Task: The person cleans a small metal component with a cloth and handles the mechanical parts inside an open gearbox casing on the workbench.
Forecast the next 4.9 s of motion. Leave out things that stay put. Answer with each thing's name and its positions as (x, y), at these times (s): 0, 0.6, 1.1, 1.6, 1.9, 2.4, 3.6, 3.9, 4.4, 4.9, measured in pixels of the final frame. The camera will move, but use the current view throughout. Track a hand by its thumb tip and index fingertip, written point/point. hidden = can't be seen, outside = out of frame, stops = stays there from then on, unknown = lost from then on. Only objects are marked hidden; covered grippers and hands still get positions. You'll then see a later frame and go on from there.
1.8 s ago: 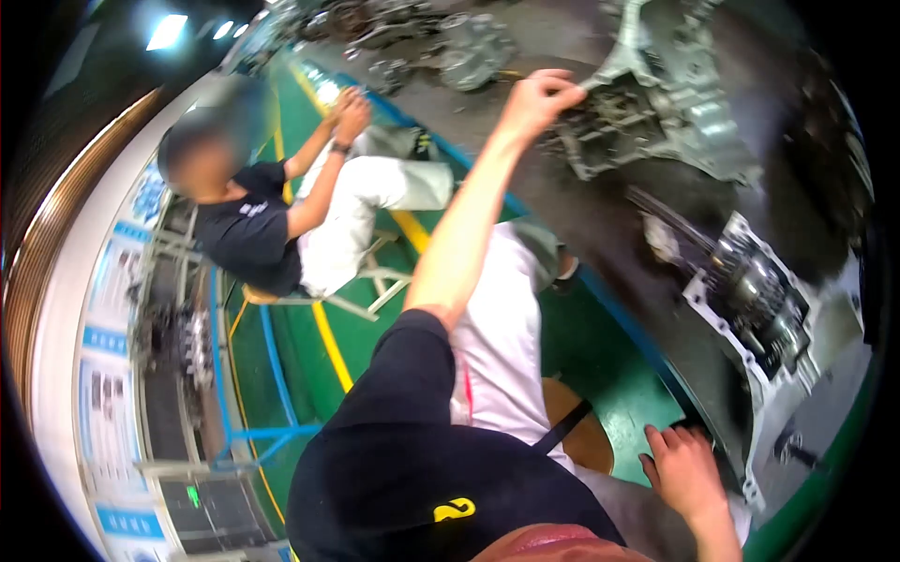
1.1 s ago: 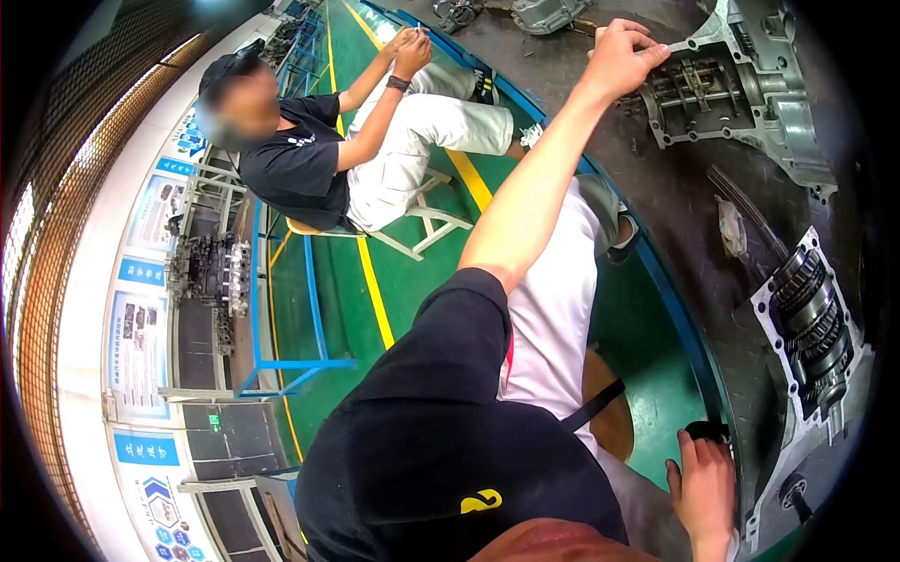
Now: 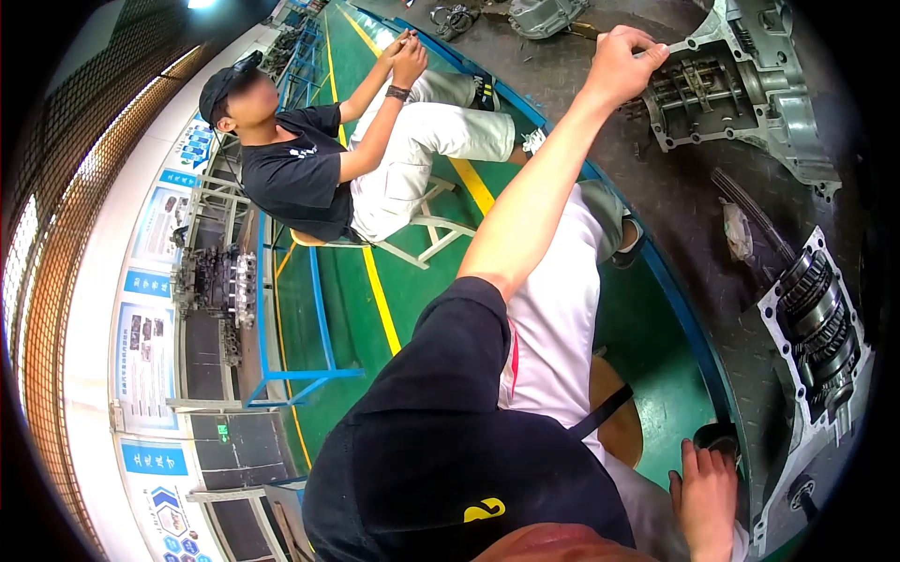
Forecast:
left hand: (665, 53)/(654, 51) (663, 53)/(652, 48) (486, 17)/outside (552, 9)/(559, 8) (479, 20)/outside (500, 12)/outside (581, 22)/outside (673, 71)/(656, 32) (661, 57)/(658, 49) (660, 55)/(646, 28)

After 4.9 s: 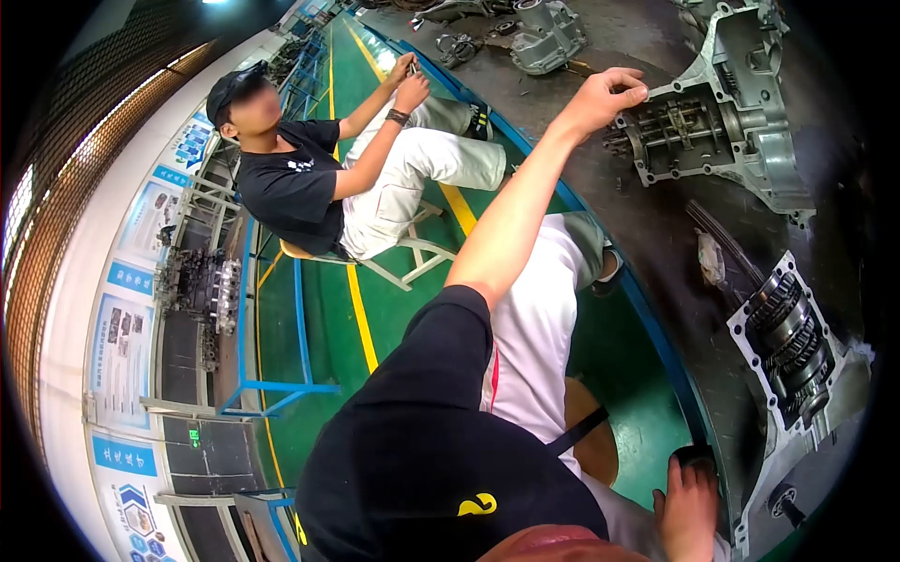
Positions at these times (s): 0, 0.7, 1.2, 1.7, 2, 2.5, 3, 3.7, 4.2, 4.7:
left hand: (647, 97)/(637, 70) (651, 100)/(645, 97) (653, 100)/(644, 89) (654, 100)/(647, 97) (649, 96)/(644, 82) (648, 95)/(646, 85) stops

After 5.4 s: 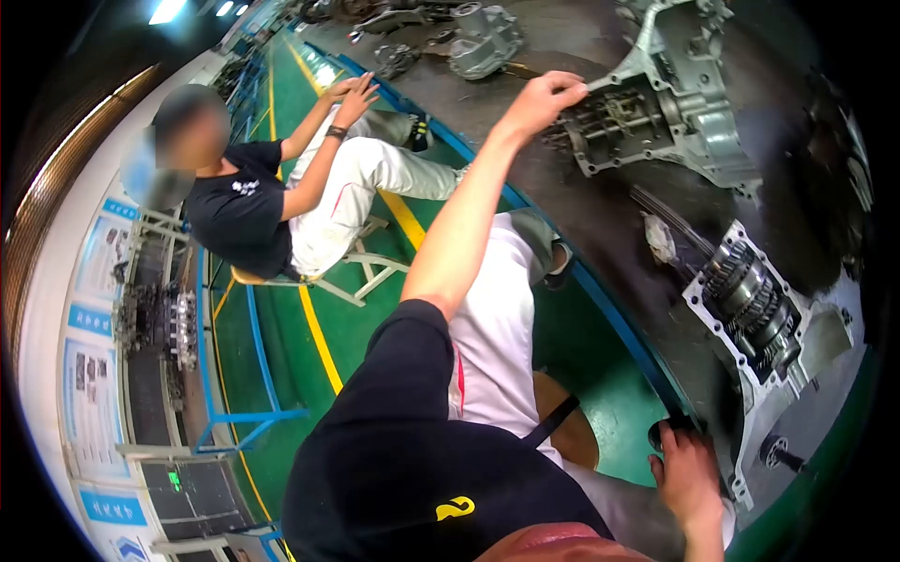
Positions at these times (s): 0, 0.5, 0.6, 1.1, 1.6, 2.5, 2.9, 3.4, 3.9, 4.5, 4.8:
left hand: (583, 90)/(581, 88) (585, 90)/(581, 80) (587, 92)/(582, 81) (560, 62)/(581, 86) (574, 73)/(587, 88) (571, 71)/(587, 86) (567, 70)/(585, 82) (535, 50)/(586, 82) (522, 50)/(584, 81) stops

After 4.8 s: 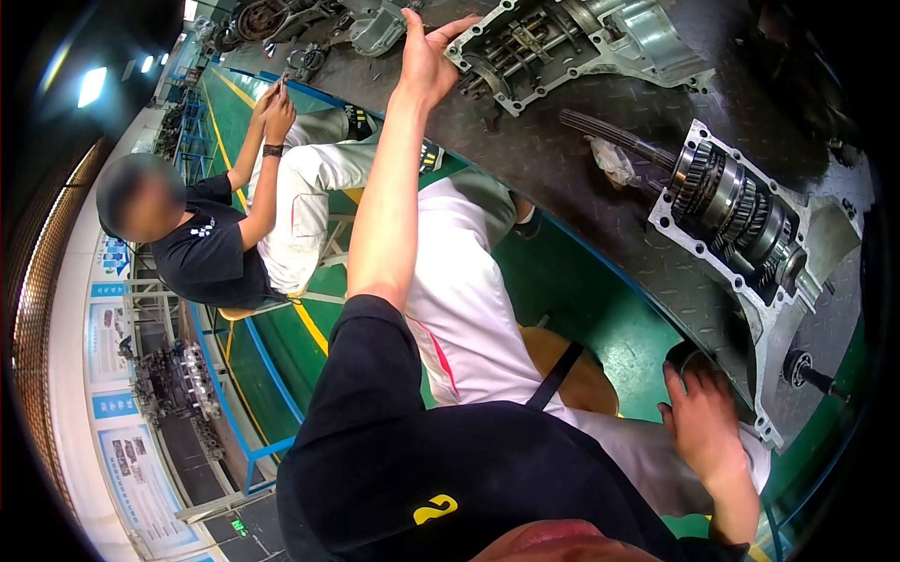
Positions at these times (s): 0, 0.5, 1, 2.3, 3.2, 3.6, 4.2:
left hand: (401, 10)/(482, 18) (409, 9)/(484, 21) (429, 2)/(480, 17) (449, 1)/(494, 22) stops
right hand: (668, 410)/(672, 368) (666, 411)/(672, 368) (586, 378)/(586, 341) (471, 27)/(460, 18) (458, 17)/(459, 14) (465, 17)/(461, 13) (464, 34)/(464, 17)

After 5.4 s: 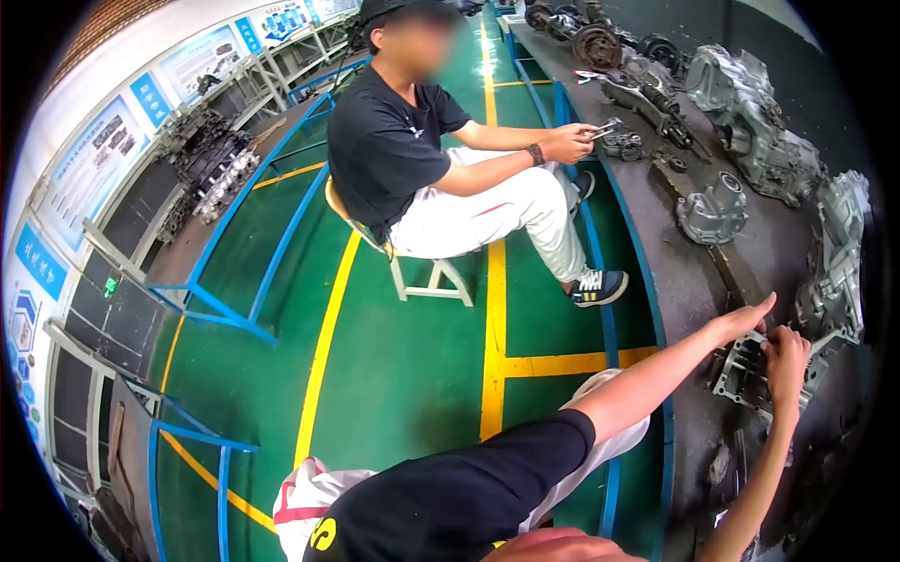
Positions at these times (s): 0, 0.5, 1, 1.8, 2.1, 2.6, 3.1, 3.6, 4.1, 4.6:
left hand: (772, 291)/(759, 340) (768, 287)/(761, 337) (767, 288)/(759, 334) (768, 296)/(763, 333) (768, 321)/(761, 323) (763, 345)/(765, 326) (763, 339)/(766, 323) (762, 341)/(766, 331) (764, 343)/(767, 334) (765, 337)/(768, 314)
right hand: (771, 347)/(776, 341) (769, 344)/(775, 338) (769, 343)/(775, 338) (770, 344)/(775, 342) (815, 439)/(825, 433) outside outside outside outside outside

